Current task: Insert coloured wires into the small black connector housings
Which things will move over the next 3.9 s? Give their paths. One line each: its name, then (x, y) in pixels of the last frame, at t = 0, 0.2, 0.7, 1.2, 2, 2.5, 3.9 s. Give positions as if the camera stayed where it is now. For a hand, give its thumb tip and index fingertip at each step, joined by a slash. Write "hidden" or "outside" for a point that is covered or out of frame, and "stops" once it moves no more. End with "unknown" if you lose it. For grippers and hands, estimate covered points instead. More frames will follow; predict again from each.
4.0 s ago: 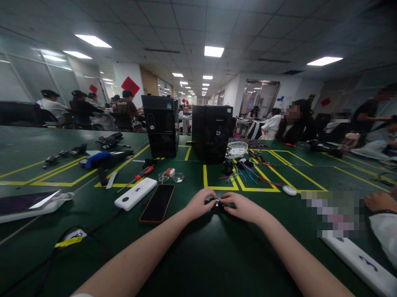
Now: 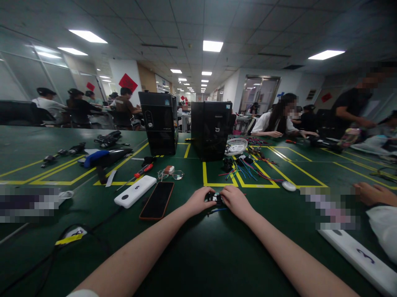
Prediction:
right hand: (222, 197)/(220, 197) (222, 196)/(220, 198) (222, 196)/(220, 198) (223, 195)/(221, 195) (219, 196)/(217, 195) (224, 189)/(221, 189) (220, 202)/(219, 192)

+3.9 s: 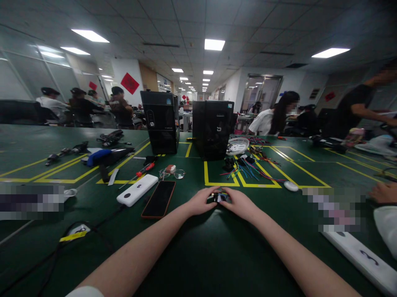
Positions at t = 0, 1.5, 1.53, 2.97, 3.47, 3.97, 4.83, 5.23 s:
small black connector with coloured wires: (218, 198) (286, 192) (286, 192) hidden (285, 190) stops
left hand: (216, 204)/(220, 187) (218, 204)/(221, 193) (218, 204)/(221, 193) (218, 204)/(221, 195) stops
right hand: (222, 201)/(221, 191) (289, 188)/(285, 183) (289, 188)/(285, 182) unknown

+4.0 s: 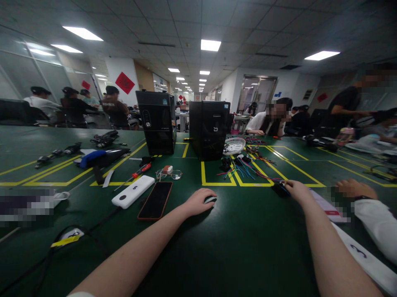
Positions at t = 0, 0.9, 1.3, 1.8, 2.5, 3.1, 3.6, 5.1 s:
small black connector with coloured wires: (280, 189) (280, 189) (280, 189) (279, 188) (213, 203) (212, 203) (212, 203) (210, 199)
right hand: (285, 185)/(282, 183) (288, 182)/(287, 183) (288, 187)/(285, 186) (286, 189)/(283, 188) (220, 203)/(215, 203) (221, 204)/(215, 205) (220, 204)/(215, 203) (224, 202)/(213, 195)

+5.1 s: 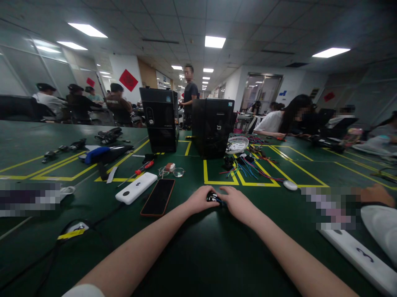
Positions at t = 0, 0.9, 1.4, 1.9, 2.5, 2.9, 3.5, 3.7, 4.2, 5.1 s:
left hand: (219, 205)/(216, 194) (216, 202)/(215, 194) (214, 202)/(216, 194) (216, 202)/(215, 193) (216, 202)/(215, 193) (218, 205)/(217, 195) (217, 205)/(216, 196) (217, 205)/(217, 195) (212, 195)/(213, 186) (216, 201)/(218, 191)
right hand: (227, 202)/(216, 194) (218, 206)/(209, 196) (217, 204)/(209, 197) (223, 199)/(214, 195) (228, 198)/(216, 194) (221, 200)/(218, 198) (219, 200)/(217, 202) (224, 192)/(221, 193) (216, 206)/(210, 204) (225, 194)/(221, 195)

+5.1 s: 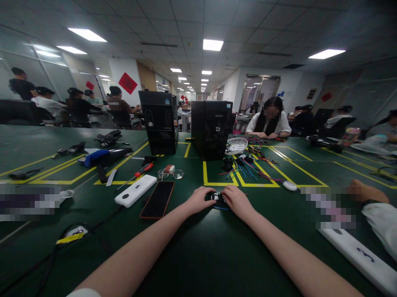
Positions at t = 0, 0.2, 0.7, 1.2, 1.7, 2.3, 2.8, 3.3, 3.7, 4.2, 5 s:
small black connector with coloured wires: (217, 198) (217, 197) (218, 198) (216, 198) (214, 198) (213, 195) (214, 195) (214, 195) (214, 195) (214, 195) (230, 197)
left hand: (215, 202)/(217, 192) (215, 202)/(216, 192) (215, 202)/(216, 192) (217, 202)/(216, 193) (219, 205)/(218, 194) (213, 198)/(213, 190) (210, 195)/(211, 179) (211, 195)/(212, 182) (211, 195)/(212, 183) (210, 195)/(212, 183) (216, 203)/(219, 187)
right hand: (224, 195)/(221, 196) (224, 194)/(221, 196) (231, 187)/(227, 188) (222, 196)/(217, 193) (220, 195)/(218, 195) (220, 198)/(216, 198) (224, 208)/(214, 204) (221, 209)/(219, 210) (220, 203)/(218, 204) (216, 212)/(216, 211) (233, 198)/(235, 194)

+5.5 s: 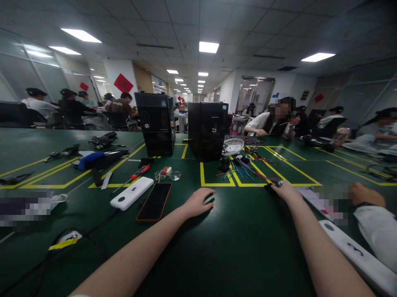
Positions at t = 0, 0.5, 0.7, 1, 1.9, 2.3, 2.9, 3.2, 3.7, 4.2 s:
right hand: (272, 185)/(278, 187) (280, 185)/(276, 182) (280, 185)/(276, 182) (276, 184)/(274, 183) (275, 184)/(271, 183) (278, 180)/(276, 181) stops

